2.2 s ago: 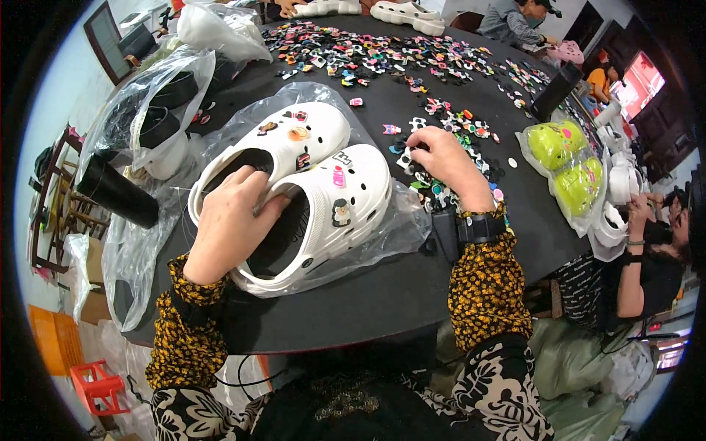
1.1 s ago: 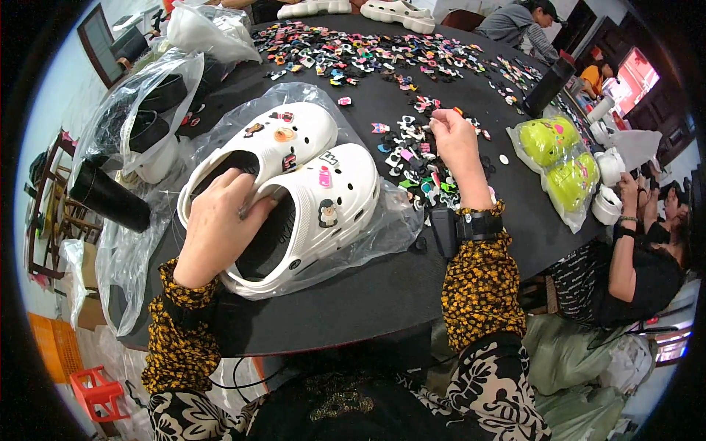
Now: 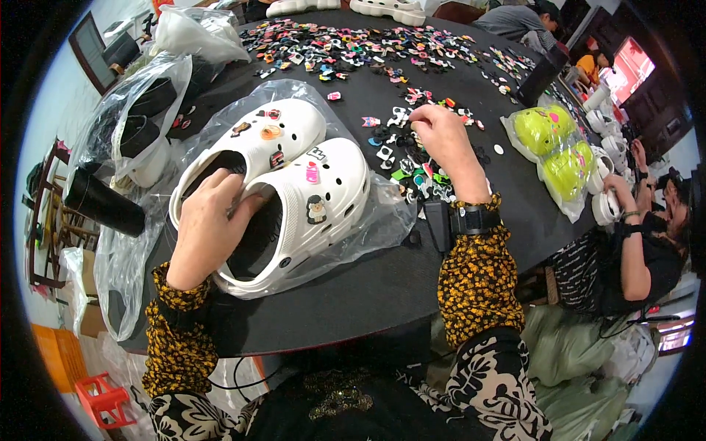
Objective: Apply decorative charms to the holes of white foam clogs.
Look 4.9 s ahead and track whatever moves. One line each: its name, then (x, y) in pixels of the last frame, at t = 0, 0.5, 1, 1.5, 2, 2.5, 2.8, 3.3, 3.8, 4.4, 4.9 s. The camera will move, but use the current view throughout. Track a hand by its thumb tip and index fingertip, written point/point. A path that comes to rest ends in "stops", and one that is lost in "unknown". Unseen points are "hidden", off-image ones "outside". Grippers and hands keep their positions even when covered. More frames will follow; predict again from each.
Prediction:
white foam clog with pink and penguin charms: (295, 213) (278, 216) (282, 217) stops
white foam clog with orange and blue charms: (249, 149) (241, 153) stops
yellow letter charm: hidden hidden hidden hidden hidden hidden (415, 111) (377, 111) (359, 128) (327, 163) (329, 169)
left hand: (254, 198)/(236, 200) (233, 203)/(219, 201) (242, 204)/(225, 200) (242, 205)/(227, 200) (241, 208)/(228, 199) (242, 209)/(228, 200) (242, 208)/(228, 200) (244, 208)/(227, 202) stops
right hand: (417, 121)/(415, 116) (394, 154)/(393, 144) (397, 139)/(394, 131) (389, 148)/(379, 131) (393, 146)/(396, 140) (405, 119)/(401, 113) (413, 117)/(414, 106) (386, 124)/(389, 111) (368, 138)/(367, 130) (340, 167)/(334, 157) (343, 175)/(345, 165)

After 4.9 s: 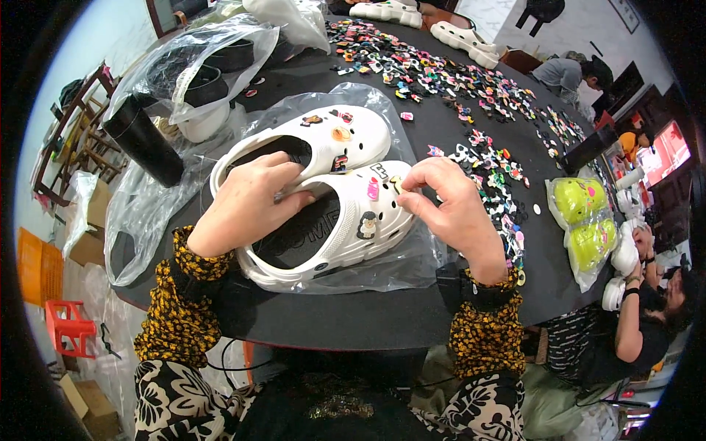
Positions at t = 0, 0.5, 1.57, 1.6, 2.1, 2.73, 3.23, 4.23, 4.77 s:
yellow letter charm: (397, 186) (399, 198) (399, 202) (398, 203) (393, 201) (385, 199) (395, 196) (389, 196) (389, 198)
left hand: (305, 197)/(282, 187) (304, 197)/(285, 187) (354, 238)/(324, 231) (353, 237)/(326, 231) (351, 236)/(326, 235) (350, 232)/(326, 234) (351, 233)/(335, 232) (350, 232)/(332, 233) (352, 233)/(326, 236)
right hand: (408, 196)/(413, 187) (409, 206)/(412, 192) (409, 208)/(413, 196) (408, 209)/(412, 198) (406, 205)/(405, 196) (397, 204)/(399, 200) (408, 200)/(402, 191) (405, 208)/(401, 196) (402, 206)/(401, 198)

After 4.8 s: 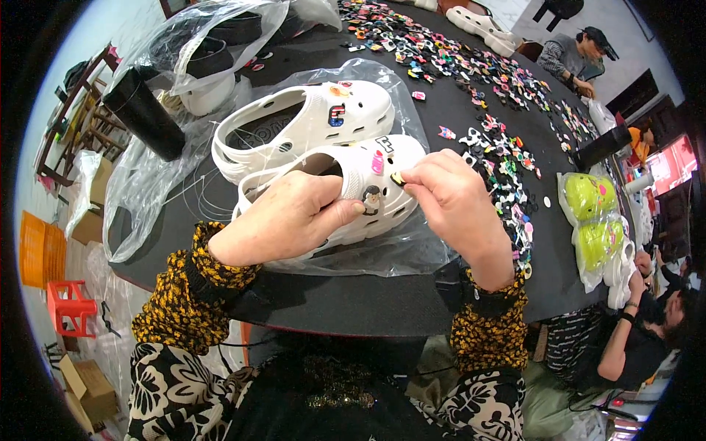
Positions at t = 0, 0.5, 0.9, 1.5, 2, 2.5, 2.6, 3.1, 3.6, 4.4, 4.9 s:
right hand: (410, 187)/(409, 178) (426, 210)/(405, 186) (414, 212)/(394, 187) (463, 165)/(448, 151) (513, 144)/(508, 133) (482, 159)/(480, 151) (478, 163)/(475, 155) (490, 164)/(480, 160) (495, 166)/(491, 165) (490, 165)/(486, 160) (512, 214)/(517, 201)

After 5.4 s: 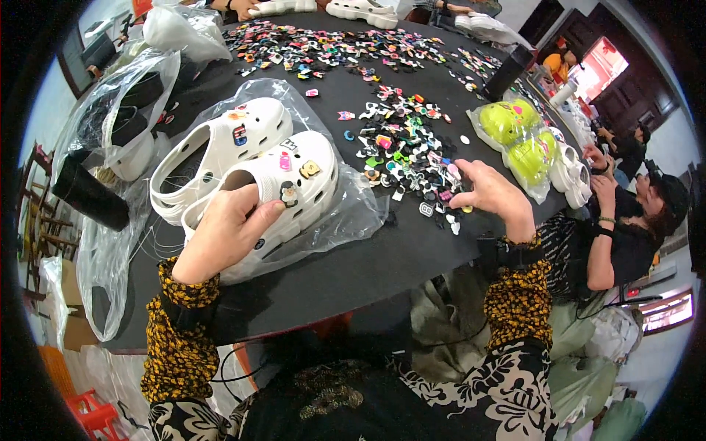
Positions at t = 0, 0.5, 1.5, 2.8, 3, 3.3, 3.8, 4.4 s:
right hand: (455, 206)/(459, 164) (441, 214)/(455, 166) (432, 148)/(435, 123) (407, 115)/(404, 101) (386, 111)/(382, 102) (365, 127)/(363, 116) (388, 110)/(377, 102) (396, 107)/(394, 103)

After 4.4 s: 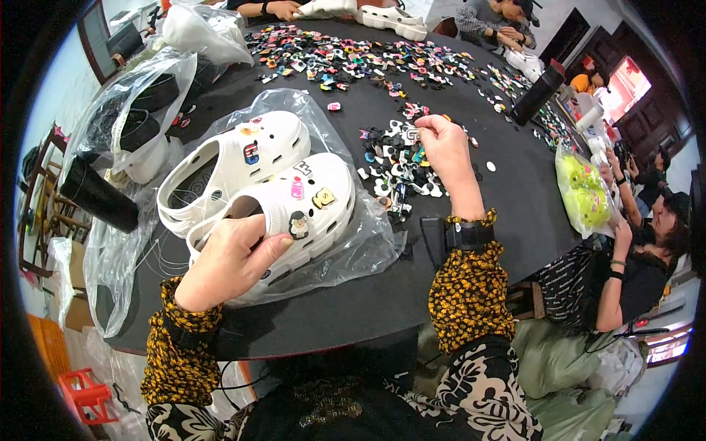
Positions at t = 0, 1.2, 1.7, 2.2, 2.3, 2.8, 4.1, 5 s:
right hand: (420, 128)/(419, 123) (439, 108)/(435, 114) (452, 117)/(450, 128) (441, 140)/(441, 141) (445, 135)/(446, 137) (446, 135)/(445, 135) (437, 135)/(433, 126) (427, 125)/(427, 126)

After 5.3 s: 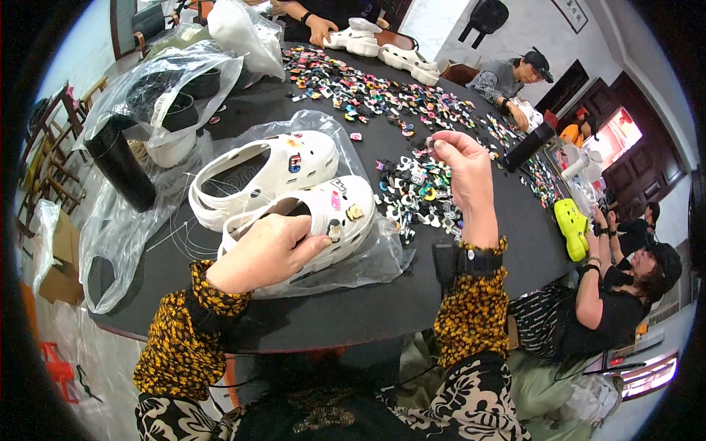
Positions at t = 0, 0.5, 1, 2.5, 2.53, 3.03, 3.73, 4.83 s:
right hand: (436, 144)/(432, 137) (441, 158)/(434, 147) (443, 158)/(431, 154) (385, 231)/(387, 221) (382, 240)/(385, 226) (398, 225)/(392, 220) (383, 246)/(381, 236) (407, 196)/(399, 191)

